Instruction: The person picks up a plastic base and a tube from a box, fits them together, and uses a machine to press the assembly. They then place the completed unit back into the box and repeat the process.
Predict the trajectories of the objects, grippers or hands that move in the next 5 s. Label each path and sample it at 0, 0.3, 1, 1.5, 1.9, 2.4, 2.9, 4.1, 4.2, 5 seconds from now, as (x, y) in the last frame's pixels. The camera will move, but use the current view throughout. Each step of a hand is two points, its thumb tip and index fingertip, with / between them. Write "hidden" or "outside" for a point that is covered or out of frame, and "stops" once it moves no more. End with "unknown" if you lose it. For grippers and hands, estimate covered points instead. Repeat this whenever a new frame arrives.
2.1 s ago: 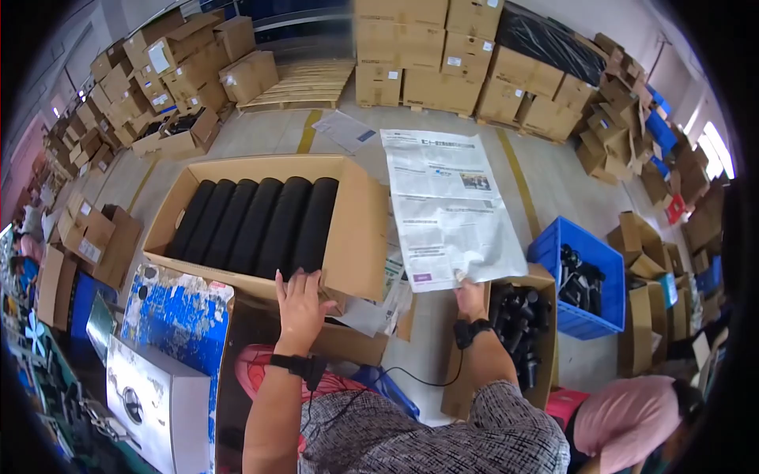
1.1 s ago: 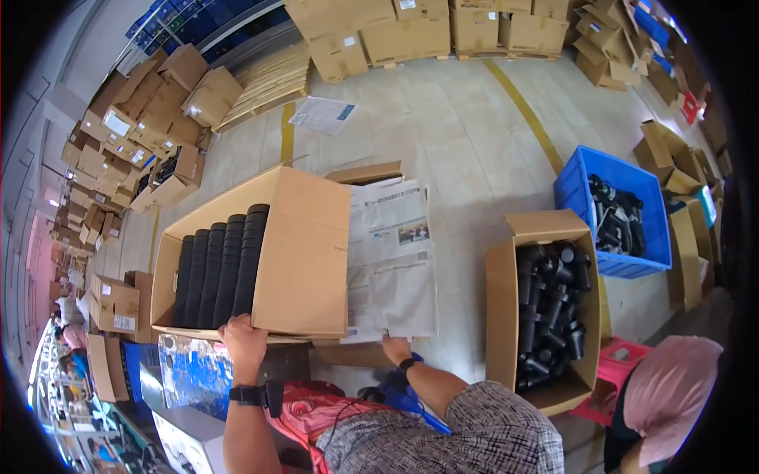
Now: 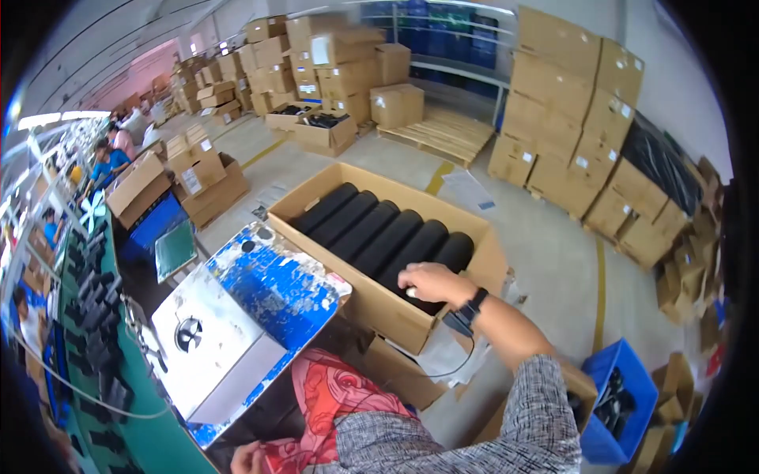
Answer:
black plastic ring base: hidden hidden hidden (390, 268) (211, 354) (208, 400) (194, 370) (185, 332) stops
left hand: (262, 452)/(259, 442) outside/(270, 468) (292, 462)/(290, 457) (286, 461)/(284, 455) (242, 449)/(227, 436) (220, 403)/(202, 388) (201, 370)/(186, 359) (165, 372)/(157, 363) stops
right hand: (410, 293)/(405, 288) (412, 314)/(401, 301) (420, 320)/(411, 307) (410, 263)/(389, 243) (245, 366)/(229, 323) (231, 386)/(210, 354) (207, 367)/(193, 343) (197, 347)/(187, 304) stops

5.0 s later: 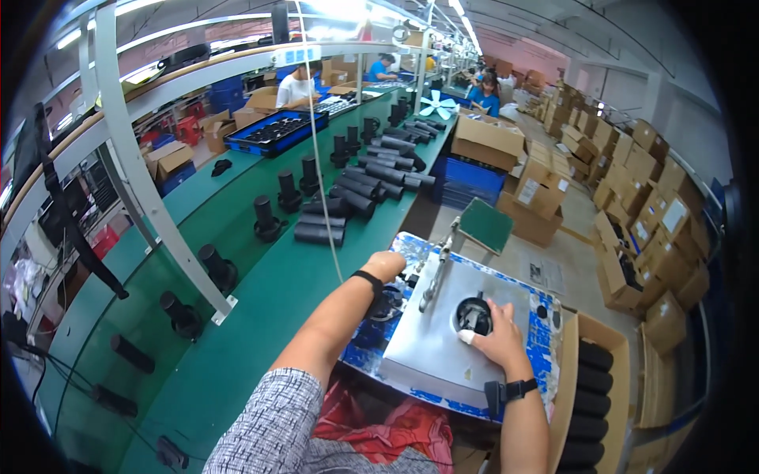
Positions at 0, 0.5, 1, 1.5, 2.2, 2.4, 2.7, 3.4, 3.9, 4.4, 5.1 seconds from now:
black plastic tube: (133, 353) (133, 353) (133, 353) (133, 353) (137, 343) (176, 330) (435, 386) (488, 297) stops
left hand: (391, 277)/(397, 271) (464, 338)/(462, 325) (469, 337)/(468, 327) (466, 337)/(466, 325) (141, 335)/(128, 312) (187, 322)/(170, 293) (424, 383)/(416, 349) (424, 360)/(431, 355) (426, 361)/(430, 358) (420, 354)/(424, 352) (399, 272)/(399, 267)
right hand: (465, 335)/(492, 301) (486, 316)/(495, 296) (484, 315)/(486, 305) (476, 315)/(484, 301) (473, 398)/(479, 393) (440, 412)/(447, 400) (397, 384)/(418, 348) (471, 310)/(496, 289) (482, 323)/(488, 290) (476, 322)/(491, 297) (473, 318)/(492, 297)

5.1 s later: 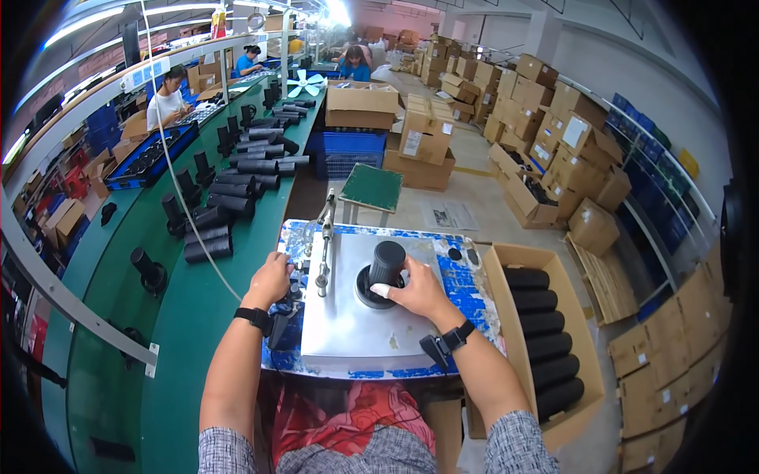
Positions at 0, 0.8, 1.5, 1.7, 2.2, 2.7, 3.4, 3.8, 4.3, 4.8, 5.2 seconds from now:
black plastic ring base: (377, 287) (310, 374) (145, 404) (116, 388) (125, 334) stops
black plastic tube: (387, 267) (321, 419) (124, 409) (106, 383) (114, 367) stops
black plastic ring base: hidden hidden hidden hidden hidden (506, 327) (364, 377) (377, 333) (374, 279) (372, 284) (377, 287)
left hand: (291, 267)/(290, 262) (324, 438)/(318, 425) (161, 421)/(125, 413) (105, 386)/(82, 378) (101, 377)/(79, 376) (344, 409)/(339, 388) (362, 377)/(350, 349) (369, 336)/(353, 311) (372, 281)/(359, 268) (285, 274)/(283, 268) (273, 254)/(280, 264)
right hand: (376, 290)/(388, 263) (323, 416)/(313, 405) (552, 363)/(554, 359) (535, 393)/(540, 390) (527, 402)/(529, 396) (500, 346)/(525, 310) (382, 377)/(383, 350) (384, 340)/(395, 304) (387, 284)/(394, 265) (370, 304)/(391, 267) (371, 310)/(395, 269)

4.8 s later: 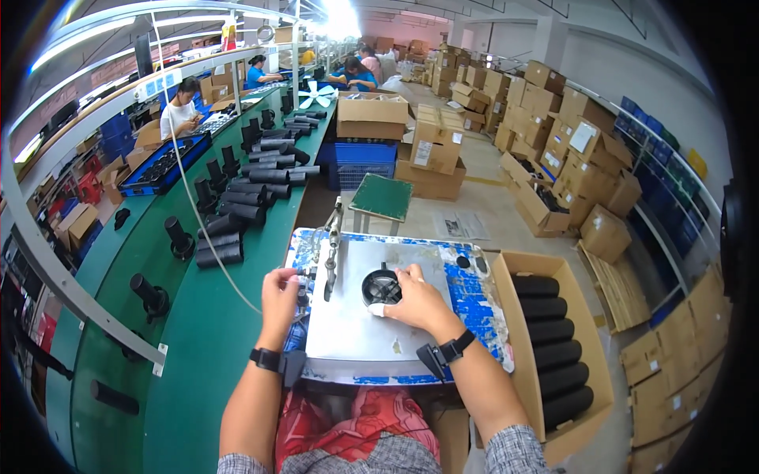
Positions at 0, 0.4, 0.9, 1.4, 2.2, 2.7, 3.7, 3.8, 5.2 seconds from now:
black plastic ring base: (382, 289) (386, 292) (389, 289) (386, 287) (384, 293) (384, 293) (384, 293) (384, 293) (469, 197)
black plastic tube: (114, 397) (114, 397) (114, 397) (114, 397) (114, 397) (140, 370) (392, 271) (392, 270) (536, 163)
left hand: (298, 277)/(296, 272) (287, 259)/(293, 269) (336, 290)/(341, 281) (389, 310)/(387, 300) (178, 367)/(172, 361) (152, 367)/(128, 343) (357, 343)/(358, 331) (358, 343)/(358, 331) (275, 370)/(267, 343)
right hand: (379, 309)/(401, 273) (380, 314)/(405, 275) (385, 304)/(407, 271) (398, 283)/(397, 269) (441, 291)/(444, 284) (424, 364)/(428, 352) (381, 286)/(404, 263) (382, 286)/(404, 263) (516, 193)/(497, 179)

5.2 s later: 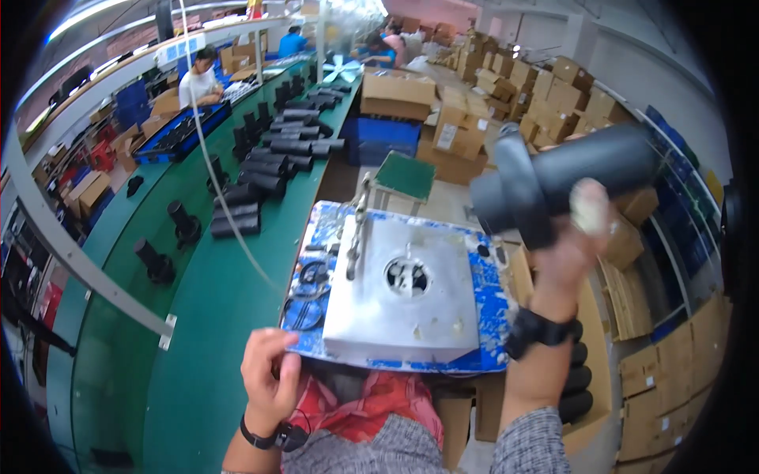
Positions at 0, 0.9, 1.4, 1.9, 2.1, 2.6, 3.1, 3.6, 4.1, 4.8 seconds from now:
black plastic ring base: (522, 190) hidden hidden hidden hidden (155, 281) stops
black plastic tube: (587, 166) hidden hidden hidden hidden (142, 270) stops
black plastic ring base: hidden hidden hidden (569, 358) (475, 355) (355, 415) (383, 363) (414, 269) (406, 276) (401, 276)
left hand: (295, 350)/(290, 321) (123, 301)/(109, 289) (135, 342)/(115, 340) (337, 413)/(338, 393) (396, 396)/(398, 375) (358, 418)/(348, 391) (374, 363)/(365, 340) (405, 274)/(396, 256) (396, 274)/(385, 264) (298, 231)/(301, 256)
right hand: (562, 192)/(541, 174) (554, 368)/(557, 362) (541, 407)/(542, 403) (568, 369)/(577, 356) (470, 383)/(491, 351) (374, 408)/(369, 381) (389, 374)/(410, 342) (417, 278)/(435, 261) (414, 287)/(427, 257) (407, 297)/(420, 259)

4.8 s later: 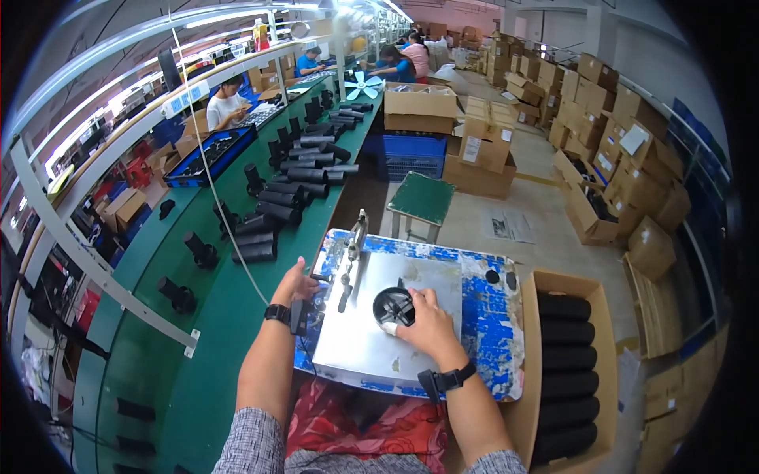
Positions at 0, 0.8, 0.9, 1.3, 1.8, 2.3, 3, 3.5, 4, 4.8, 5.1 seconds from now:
black plastic ring base: (394, 308) (403, 306) (405, 304) (410, 304) (400, 310) (400, 310) (400, 310) (400, 310) (400, 310) (413, 263) (277, 395)
black plastic tube: (135, 410) (135, 410) (135, 410) (135, 410) (135, 410) (177, 367) (419, 290) (404, 292) (403, 295) (468, 251) (265, 395)
left hand: (311, 257)/(317, 279) (401, 326)/(402, 316) (403, 327)/(403, 318) (408, 327)/(412, 317) (146, 372)/(135, 361) (193, 381)/(183, 357) (356, 357)/(361, 347) (351, 352)/(357, 344) (331, 278)/(331, 271) (290, 347)/(291, 330) (291, 406)/(267, 374)
right hand: (399, 327)/(417, 290) (413, 303)/(421, 285) (415, 302)/(422, 285) (422, 302)/(426, 283) (454, 362)/(459, 353) (361, 420)/(363, 402) (408, 295)/(428, 278) (404, 312)/(417, 281) (397, 312)/(415, 283) (448, 261)/(478, 227) (290, 413)/(286, 379)

